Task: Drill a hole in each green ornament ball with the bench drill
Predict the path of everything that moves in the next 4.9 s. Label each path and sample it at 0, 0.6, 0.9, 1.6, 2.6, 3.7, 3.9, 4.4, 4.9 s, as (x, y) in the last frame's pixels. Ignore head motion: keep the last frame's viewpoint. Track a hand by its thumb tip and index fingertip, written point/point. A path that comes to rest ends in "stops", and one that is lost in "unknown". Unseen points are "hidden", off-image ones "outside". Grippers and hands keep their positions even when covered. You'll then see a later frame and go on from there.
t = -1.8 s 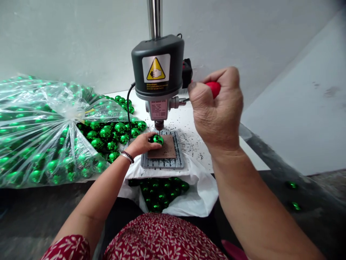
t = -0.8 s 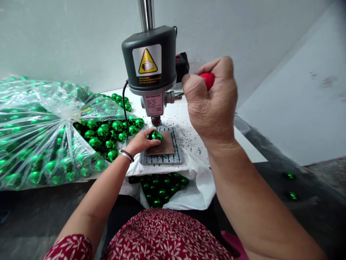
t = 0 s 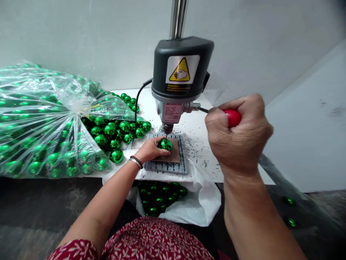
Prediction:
drill feed lever with red knob: (231, 118) (219, 137) (232, 117) (242, 86) (239, 95) (237, 96) (237, 100) (236, 109) (229, 124)
green ornament ball: (166, 145) (167, 146) (166, 145) (162, 212) hidden hidden hidden hidden hidden
green ornament ball: (117, 156) (117, 156) (117, 156) hidden (154, 143) (167, 147) stops
left hand: (170, 154)/(168, 141) (170, 154)/(169, 144) (170, 154)/(169, 145) (125, 156)/(128, 150) (158, 145)/(154, 135) (168, 151)/(167, 139) stops
right hand: (215, 110)/(220, 115) (205, 129)/(209, 132) (217, 109)/(219, 114) (219, 81)/(223, 86) (215, 86)/(222, 94) (214, 89)/(222, 95) (214, 90)/(222, 98) (217, 100)/(222, 104) (213, 114)/(217, 117)

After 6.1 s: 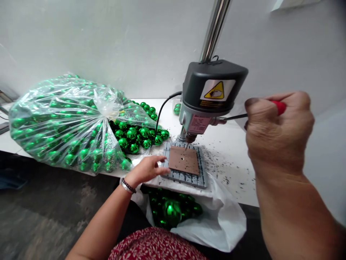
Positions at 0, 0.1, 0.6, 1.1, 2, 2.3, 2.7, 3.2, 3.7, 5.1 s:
drill feed lever with red knob: (274, 114) (277, 109) (275, 113) (269, 117) (272, 115) (270, 115) (270, 114) (271, 118) (269, 131) (275, 101)
green ornament ball: (146, 144) (146, 144) (147, 143) (147, 143) (177, 152) (177, 154) (179, 153) (184, 155) stops
left hand: (165, 169)/(166, 159) (152, 151)/(153, 146) (152, 141)/(146, 143) (151, 145)/(146, 138) (181, 152)/(175, 145) (182, 156)/(179, 149) (184, 157)/(180, 147) (187, 162)/(184, 148) (188, 163)/(183, 150) (188, 163)/(183, 152)

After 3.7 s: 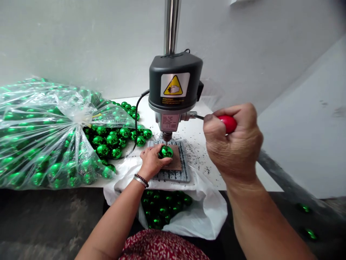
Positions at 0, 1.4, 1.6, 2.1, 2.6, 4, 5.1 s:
drill feed lever with red knob: (227, 123) (229, 93) (230, 85) (232, 90) (232, 94) (229, 91) (227, 91)
green ornament ball: (167, 152) (165, 153) (164, 165) hidden hidden hidden hidden
green ornament ball: (141, 141) (141, 141) (141, 141) hidden hidden (154, 150) (160, 151)
left hand: (170, 160)/(165, 148) (170, 160)/(165, 149) (169, 173)/(166, 160) (144, 147)/(147, 139) (141, 147)/(141, 138) (158, 149)/(154, 148) (163, 151)/(162, 144)
right hand: (209, 115)/(214, 120) (208, 92)/(212, 101) (206, 80)/(212, 88) (208, 87)/(214, 92) (207, 89)/(214, 94) (207, 87)/(216, 92) (205, 84)/(218, 92)

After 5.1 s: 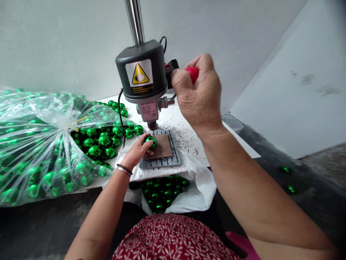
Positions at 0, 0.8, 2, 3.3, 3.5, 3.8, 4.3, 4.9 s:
drill feed lever with red knob: (191, 74) (192, 74) (193, 113) (177, 81) (174, 79) (194, 71) stops
green ornament ball: (151, 142) (152, 141) (157, 144) (155, 187) (155, 187) hidden hidden hidden
green ornament ball: (138, 130) (138, 130) (138, 130) (138, 130) (138, 130) (141, 131) (145, 134) (151, 141)
left hand: (153, 142)/(152, 135) (155, 144)/(152, 135) (162, 148)/(158, 137) (153, 175)/(155, 161) (140, 141)/(144, 134) (138, 132)/(142, 129) (147, 136)/(146, 128) (154, 143)/(149, 138)
right hand: (172, 70)/(184, 75) (171, 71)/(186, 75) (179, 108)/(184, 112) (179, 47)/(183, 81) (172, 52)/(185, 81) (169, 55)/(184, 79) (170, 57)/(184, 78) (173, 59)/(184, 78)

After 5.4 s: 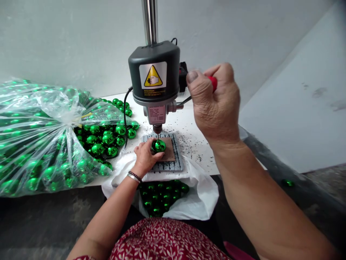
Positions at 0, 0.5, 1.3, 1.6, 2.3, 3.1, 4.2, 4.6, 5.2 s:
drill feed lever with red knob: (212, 83) (212, 94) (209, 108) (209, 109) (204, 126) (211, 86) (213, 87) (213, 88) (211, 90)
green ornament ball: hidden hidden hidden hidden hidden hidden (123, 130) (124, 135) (143, 149)
left hand: (161, 153)/(158, 142) (162, 153)/(158, 142) (164, 152)/(158, 137) (164, 151)/(160, 141) (165, 151)/(159, 141) (164, 153)/(159, 144) (124, 138)/(124, 126) (127, 138)/(123, 129) (145, 149)/(142, 141)
right hand: (190, 69)/(199, 86) (191, 86)/(199, 94) (190, 101)/(197, 109) (190, 101)/(197, 108) (190, 118)/(195, 122) (191, 84)/(196, 95) (190, 80)/(197, 87) (190, 84)/(198, 87) (190, 86)/(198, 92)

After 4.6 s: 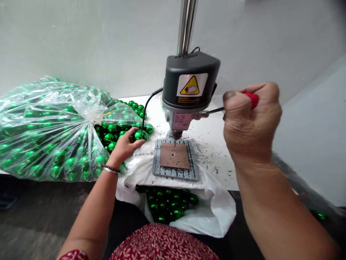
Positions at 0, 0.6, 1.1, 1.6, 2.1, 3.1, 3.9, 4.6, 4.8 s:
drill feed lever with red knob: (251, 100) (249, 102) (247, 85) (248, 86) (248, 86) (249, 96) (245, 119) (239, 136) (235, 140)
green ornament ball: (141, 136) (158, 153) (166, 151) (165, 149) (168, 149) (174, 151) stops
left hand: (144, 140)/(140, 131) (161, 153)/(157, 144) (168, 157)/(166, 144) (168, 152)/(164, 142) (171, 156)/(168, 143) (177, 157)/(175, 145) stops
right hand: (224, 94)/(231, 97) (224, 96)/(233, 102) (223, 77)/(237, 87) (222, 79)/(240, 88) (221, 81)/(243, 87) (226, 92)/(236, 97) (229, 116)/(224, 117) (223, 123)/(224, 131) (219, 131)/(221, 139)

